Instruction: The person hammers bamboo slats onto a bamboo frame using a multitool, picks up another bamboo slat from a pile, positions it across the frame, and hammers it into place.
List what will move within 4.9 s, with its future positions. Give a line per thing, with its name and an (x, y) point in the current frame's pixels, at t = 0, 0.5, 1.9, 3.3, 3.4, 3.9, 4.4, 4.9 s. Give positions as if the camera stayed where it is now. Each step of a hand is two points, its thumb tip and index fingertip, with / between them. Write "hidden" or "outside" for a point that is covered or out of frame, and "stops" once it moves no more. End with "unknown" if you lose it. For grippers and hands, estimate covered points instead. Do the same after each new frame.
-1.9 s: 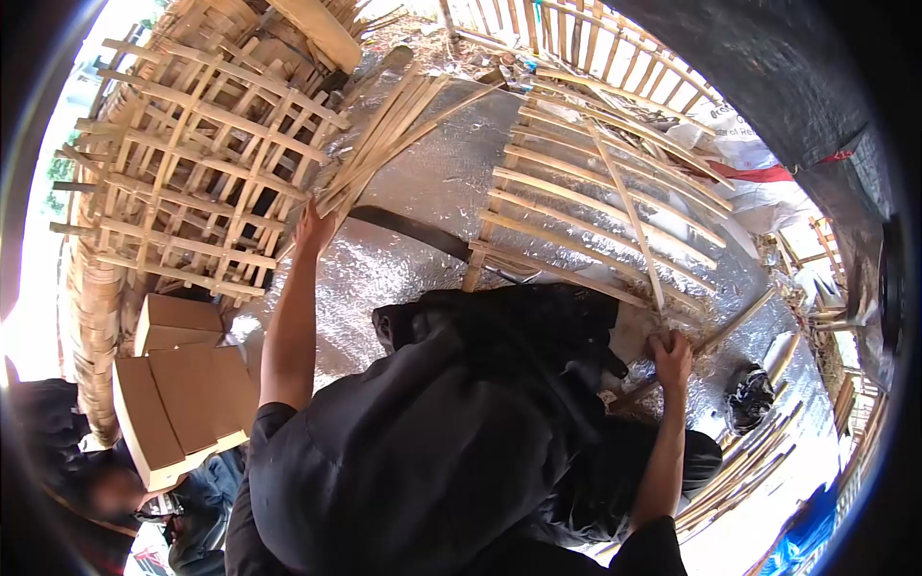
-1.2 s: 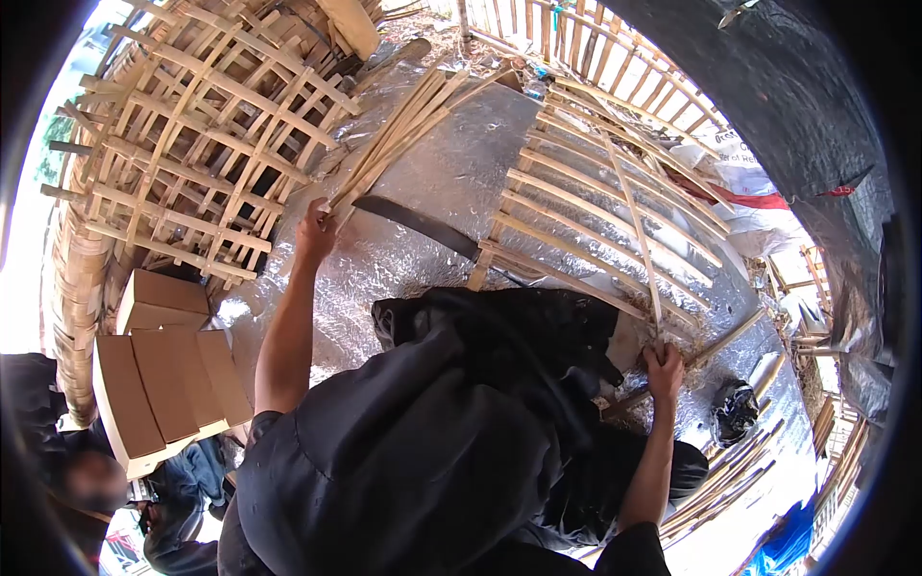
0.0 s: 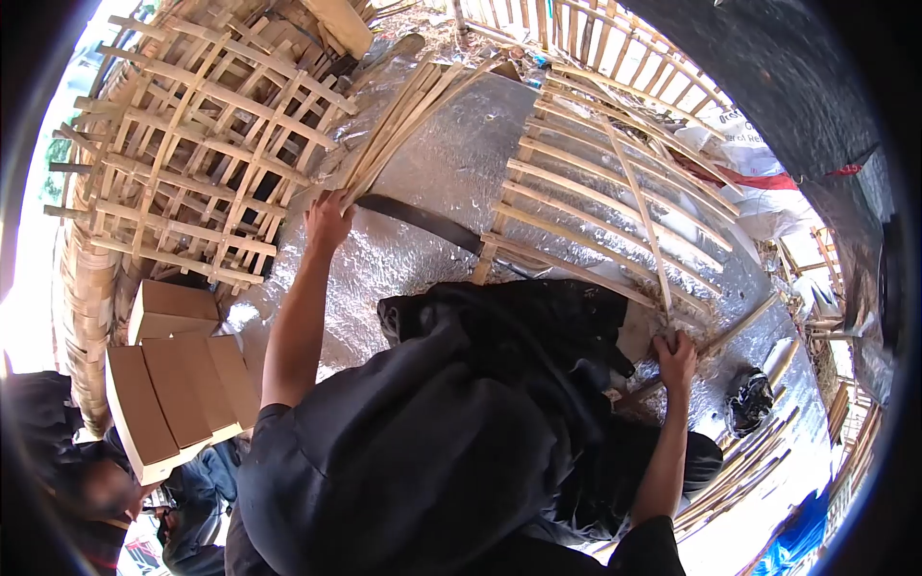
long thin bamboo slat: (644, 213) (644, 219) (596, 319) (599, 313) (601, 314) (611, 301) stops
flat bamboo slat: (396, 137) (412, 129) (404, 235) (391, 228) stops
slatted bamboo frame: (614, 199) (614, 199) (614, 199) (622, 216) (625, 212) (643, 219) stops
left hand: (350, 207)/(344, 192) (364, 204)/(373, 204) (464, 262)/(466, 255) (482, 240)/(484, 253) (482, 239)/(484, 256) (521, 210)/(509, 225) (518, 219)/(505, 232) (518, 222)/(503, 234)
right hand: (656, 338)/(671, 344) (658, 338)/(672, 337) (587, 328)/(588, 307) (622, 250)/(644, 256) (626, 249)/(648, 257) (644, 242)/(663, 243) (527, 174)/(550, 150) (530, 280)/(530, 260)

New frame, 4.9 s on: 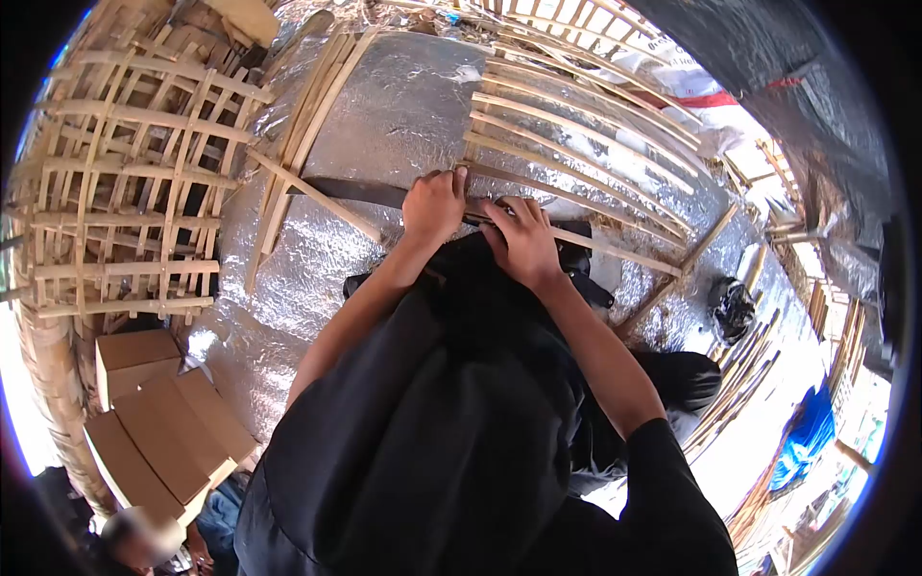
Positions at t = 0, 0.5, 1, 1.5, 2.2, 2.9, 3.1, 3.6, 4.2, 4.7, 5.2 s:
left hand: (464, 171)/(450, 188) (447, 236)/(445, 209) (447, 217)/(448, 196) (471, 254)/(475, 219) (485, 249)/(489, 211) (494, 245)/(499, 209) (496, 245)/(502, 209) (496, 245)/(500, 209) (501, 246)/(528, 214) stops
right hand: (490, 227)/(485, 206) (499, 224)/(493, 208) (496, 219)/(488, 204) (495, 223)/(483, 207) (501, 221)/(494, 198) (515, 238)/(513, 208) (518, 236)/(514, 209) (523, 234)/(514, 210) (669, 232)/(688, 222) (725, 297)/(727, 289) (715, 293)/(715, 280)

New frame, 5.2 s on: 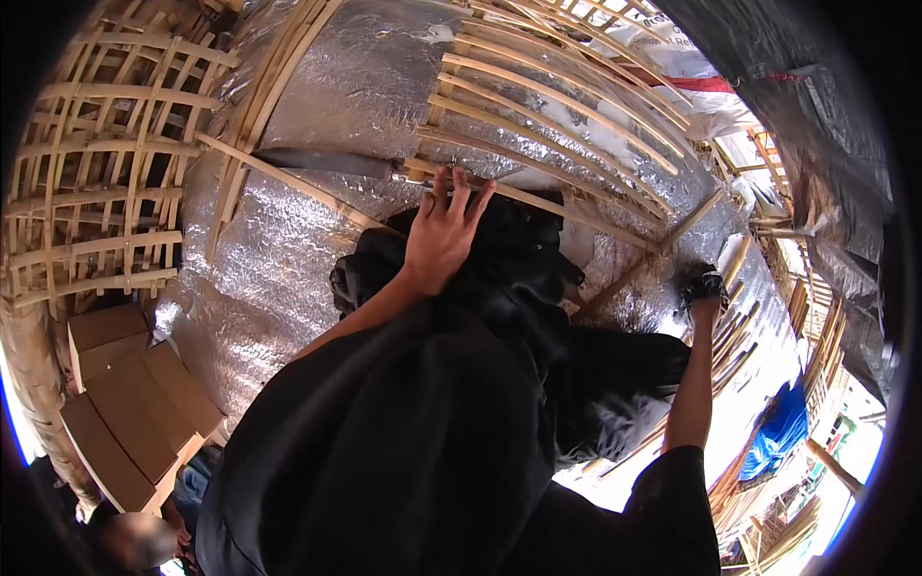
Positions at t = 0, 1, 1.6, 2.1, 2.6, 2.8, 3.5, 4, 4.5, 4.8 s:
long thin bamboo slat: (540, 202) (534, 202) (530, 206) (531, 207) (529, 206) (527, 205) (520, 204) (523, 203) (538, 207) (533, 204)
left hand: (465, 213)/(494, 180) (471, 215)/(488, 179) (471, 219)/(486, 182) (468, 218)/(465, 193) (458, 233)/(459, 202) (456, 242)/(458, 206) (439, 236)/(439, 205) (413, 177)/(411, 163) (414, 167)/(413, 160) (417, 165)/(414, 163)
right hand: (694, 279)/(694, 265) (589, 203)/(589, 198) (558, 182)/(555, 171) (421, 159)/(429, 151) (420, 166)/(426, 164) (419, 164)/(427, 162) (426, 174)/(422, 169) (431, 183)/(418, 158) (434, 174)/(429, 152) (553, 255)/(558, 242)

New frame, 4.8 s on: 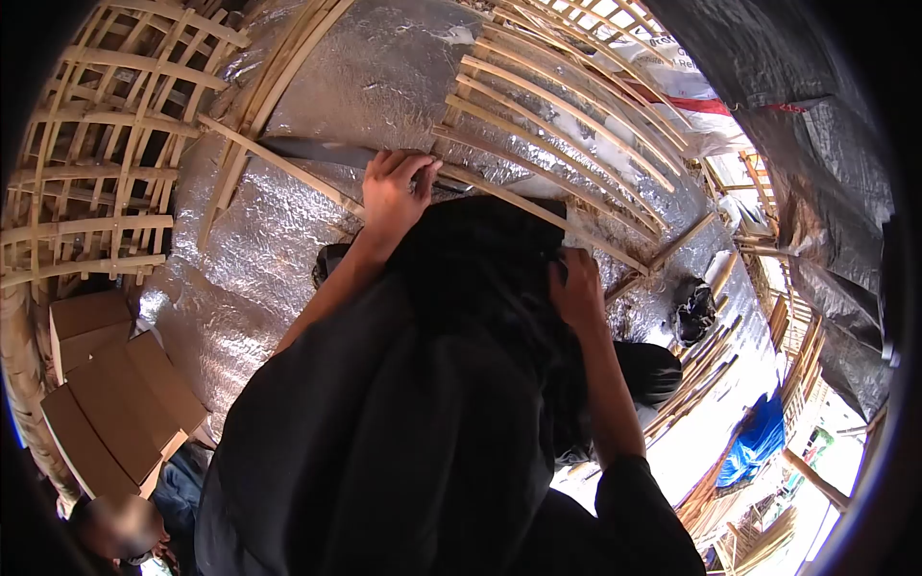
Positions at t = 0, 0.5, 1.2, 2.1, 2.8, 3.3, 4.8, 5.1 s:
long thin bamboo slat: (545, 213) (546, 215) (534, 200) (543, 206) (540, 205) (540, 204) (544, 201) (536, 196)
black multitool hammer: hidden (574, 292) (622, 217) (497, 136) (493, 135) (492, 133) (497, 133) (482, 134)
left hand: (433, 165)/(430, 162) (434, 164)/(431, 161) (433, 166)/(431, 163) (418, 153)/(419, 149) (339, 204)/(412, 253) (348, 226)/(464, 331) (431, 185)/(429, 157) (428, 188)/(427, 158)
right hand: (556, 263)/(561, 251) (557, 297)/(566, 278) (601, 237)/(616, 230) (458, 155)/(470, 158) (460, 150)/(470, 152) (458, 152)/(471, 151) (459, 149)/(475, 147) (449, 151)/(471, 148)

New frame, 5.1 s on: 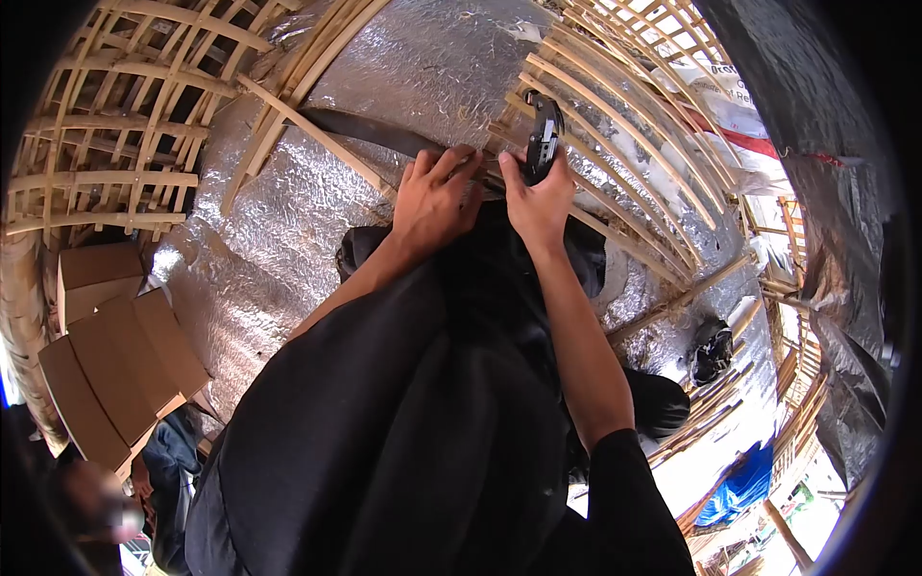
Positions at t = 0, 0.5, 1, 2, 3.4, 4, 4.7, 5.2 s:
black multitool hammer: (542, 141) (531, 142) (570, 153) (566, 143) (562, 144) (554, 165) (553, 168) (560, 162)
left hand: (476, 188)/(480, 157) (477, 167)/(478, 153) (495, 210)/(507, 178) (517, 235)/(532, 197) (500, 164)/(507, 150) (468, 142)/(464, 131) (479, 149)/(476, 134) (481, 153)/(476, 145)
right hand: (505, 154)/(527, 154) (507, 155)/(529, 152) (529, 160)/(543, 161) (532, 155)/(551, 153) (520, 151)/(536, 152) (530, 181)/(552, 177) stops

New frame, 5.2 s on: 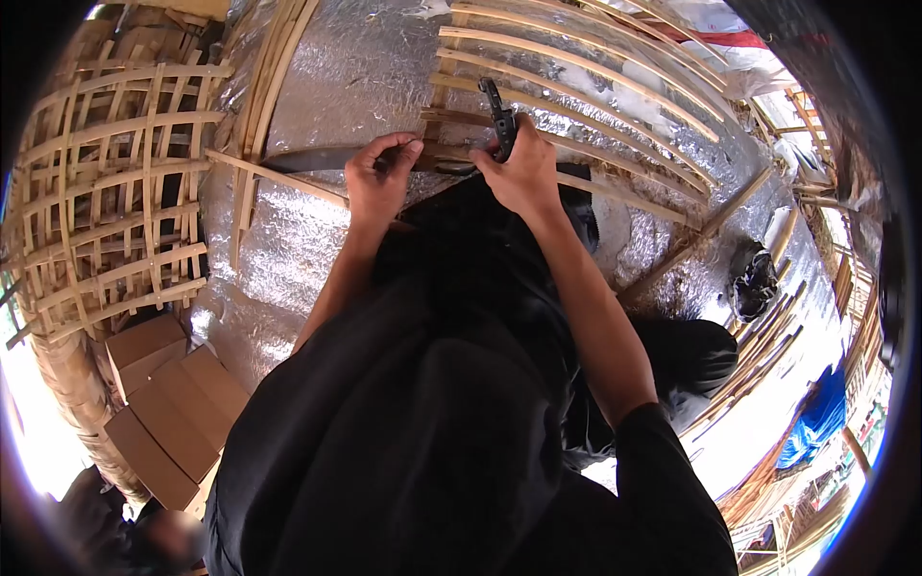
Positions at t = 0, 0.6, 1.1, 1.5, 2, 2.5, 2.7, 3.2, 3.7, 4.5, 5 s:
long thin bamboo slat: (571, 180) (569, 180) (571, 180) (573, 180) (570, 181) (553, 181) (556, 179) (565, 173) (565, 173) (555, 145) (547, 164)
black multitool hammer: (501, 124) (502, 125) (502, 126) (500, 124) (501, 123) (459, 174) (466, 154) (459, 165) (460, 168) (452, 146) (542, 132)
right hand: (480, 151)/(505, 136) (477, 152)/(505, 141) (478, 152)/(505, 138) (477, 150)/(504, 138) (480, 136)/(506, 130) (460, 194)/(473, 164) (456, 195)/(475, 162) (456, 188)/(473, 154) (463, 189)/(480, 163) (444, 182)/(461, 154) (529, 150)/(554, 140)

